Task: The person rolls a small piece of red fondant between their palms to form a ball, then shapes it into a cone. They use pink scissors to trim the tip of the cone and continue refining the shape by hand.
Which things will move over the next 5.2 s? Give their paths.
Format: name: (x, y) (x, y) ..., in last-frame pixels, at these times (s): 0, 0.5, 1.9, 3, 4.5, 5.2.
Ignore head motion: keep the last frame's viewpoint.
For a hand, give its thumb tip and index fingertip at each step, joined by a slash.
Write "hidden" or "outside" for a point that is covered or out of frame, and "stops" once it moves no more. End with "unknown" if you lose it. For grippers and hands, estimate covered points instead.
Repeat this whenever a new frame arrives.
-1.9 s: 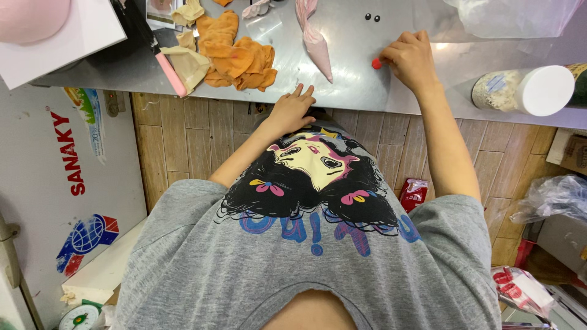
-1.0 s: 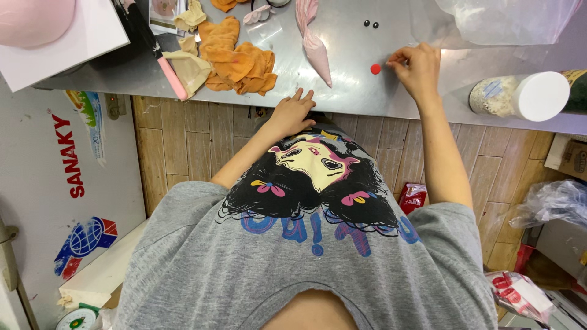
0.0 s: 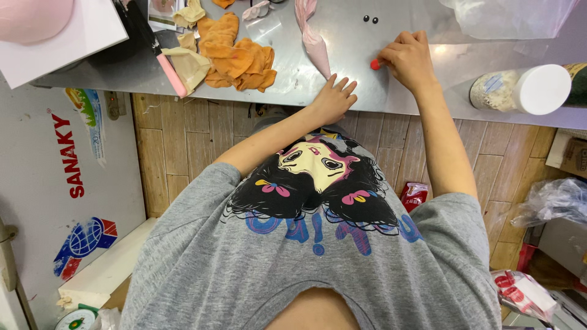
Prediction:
small bright red fondant piece: (374, 64) (374, 65) (374, 65) (374, 68) (379, 63) (409, 82)
left hand: (340, 117)/(352, 97) (339, 118)/(351, 98) (339, 118)/(351, 97) (339, 118)/(351, 97) (380, 67)/(395, 44) (406, 91)/(447, 37)
right hand: (382, 62)/(384, 63) (381, 60)/(383, 63) (383, 62)/(385, 66) (383, 63)/(383, 65) (413, 88)/(414, 77) (414, 85)/(400, 78)

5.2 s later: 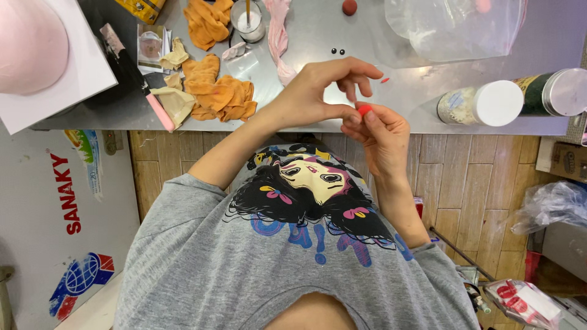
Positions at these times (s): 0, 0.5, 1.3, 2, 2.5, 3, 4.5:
small bright red fondant piece: (364, 110) (361, 129) (368, 125) (374, 109) (354, 110) (347, 120) (302, 99)
left hand: (358, 119)/(383, 73) (350, 131)/(373, 98) (340, 135)/(355, 99) (330, 166)/(332, 94) (347, 138)/(345, 86) (350, 139)/(349, 98) (242, 35)/outside
right hand: (371, 112)/(359, 106) (366, 132)/(356, 128) (375, 128)/(364, 121) (378, 120)/(371, 107) (359, 116)/(349, 115) (410, 97)/(356, 72) (300, 103)/(309, 94)

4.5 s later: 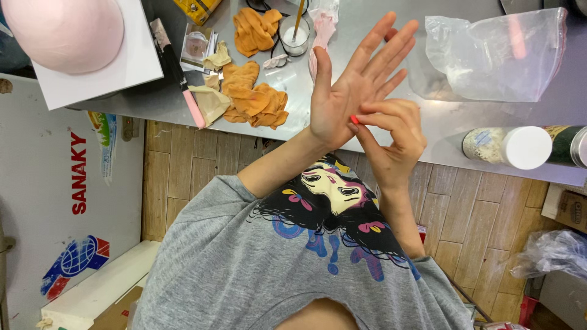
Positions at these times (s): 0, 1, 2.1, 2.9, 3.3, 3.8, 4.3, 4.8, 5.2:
small bright red fondant piece: (355, 120) (389, 138) (380, 134) (378, 134) (382, 132) (381, 131) (384, 131) (380, 138) (379, 139)
left hand: (313, 54)/(383, 29) (385, 149)/(399, 126) (382, 145)/(391, 122) (373, 154)/(394, 123) (375, 154)/(393, 122) (374, 151)/(399, 116) (380, 153)/(397, 121) (379, 157)/(397, 131) (379, 160)/(393, 131)
right hand: (349, 123)/(362, 116) (394, 140)/(390, 137) (390, 139)/(383, 131) (383, 138)/(381, 134) (380, 138)/(380, 132) (377, 138)/(381, 132) (381, 135)/(381, 132) (386, 137)/(378, 130) (380, 139)/(375, 132)

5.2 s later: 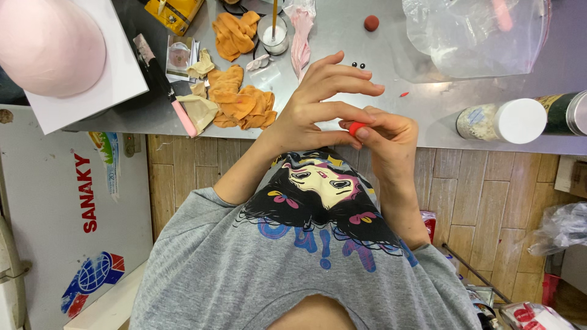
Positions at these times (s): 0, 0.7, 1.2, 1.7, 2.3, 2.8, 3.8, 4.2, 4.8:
small bright red fondant piece: (357, 129) (353, 129) (363, 115) (362, 112) (364, 108) (364, 117) (370, 119) (369, 115) (372, 115)
left hand: (359, 150)/(368, 119) (361, 147)/(370, 120) (353, 131)/(364, 98) (358, 118)/(362, 109) (355, 107)/(363, 98) (361, 114)/(365, 111) (368, 128)/(367, 123) (368, 123)/(365, 119) (364, 116)/(363, 117)
right hand: (359, 129)/(354, 123) (359, 130)/(353, 124) (366, 119)/(360, 112) (357, 117)/(361, 111) (366, 113)/(364, 110) (354, 110)/(385, 112) (359, 121)/(384, 124) (360, 117)/(386, 116) (359, 121)/(375, 104)

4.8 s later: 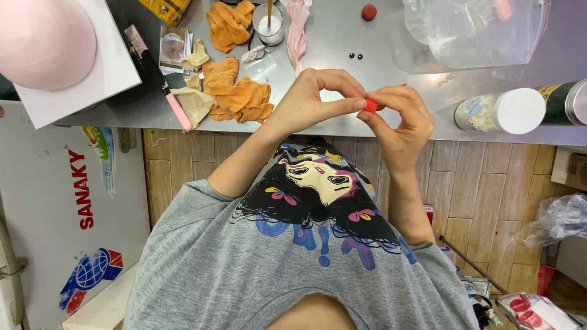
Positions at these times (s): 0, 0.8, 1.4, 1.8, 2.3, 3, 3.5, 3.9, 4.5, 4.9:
small bright red fondant piece: (370, 105) (365, 105) (362, 110) (362, 111) (368, 107) (377, 102) (367, 102) (361, 103) (323, 90) (232, 91)
left hand: (361, 106)/(360, 107) (360, 111)/(370, 95) (356, 120)/(371, 100) (355, 122)/(369, 101) (358, 122)/(375, 95) (359, 135)/(379, 85) (360, 102)/(366, 97) (356, 101)/(361, 96) (298, 110)/(307, 86) (197, 116)/(201, 85)
right hand: (355, 111)/(372, 94) (363, 109)/(373, 85) (360, 113)/(389, 75) (358, 113)/(385, 81) (370, 110)/(393, 80) (378, 104)/(405, 77) (363, 111)/(395, 77) (359, 110)/(377, 87) (324, 95)/(334, 75) (233, 95)/(242, 68)

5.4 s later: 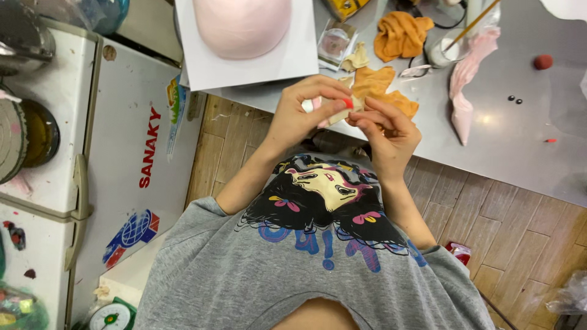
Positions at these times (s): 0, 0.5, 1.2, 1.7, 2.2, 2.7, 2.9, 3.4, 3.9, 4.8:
small bright red fondant piece: (348, 104) (316, 126) (328, 114) (328, 122) (336, 124) (332, 126) (330, 127) (327, 125) (329, 127) (332, 125)
left hand: (341, 109)/(345, 102) (309, 127)/(309, 113) (322, 117)/(324, 103) (322, 127)/(320, 114) (320, 133)/(319, 112) (323, 135)/(330, 116) (323, 132)/(328, 119) (321, 128)/(326, 118) (319, 137)/(322, 116) (325, 141)/(318, 126)
right hand: (362, 119)/(370, 100) (325, 128)/(313, 127) (339, 119)/(331, 119) (338, 125)/(331, 120) (341, 128)/(337, 123) (338, 130)/(334, 123) (335, 130)/(331, 124) (333, 127)/(328, 123) (341, 126)/(332, 124) (348, 127)/(334, 124)

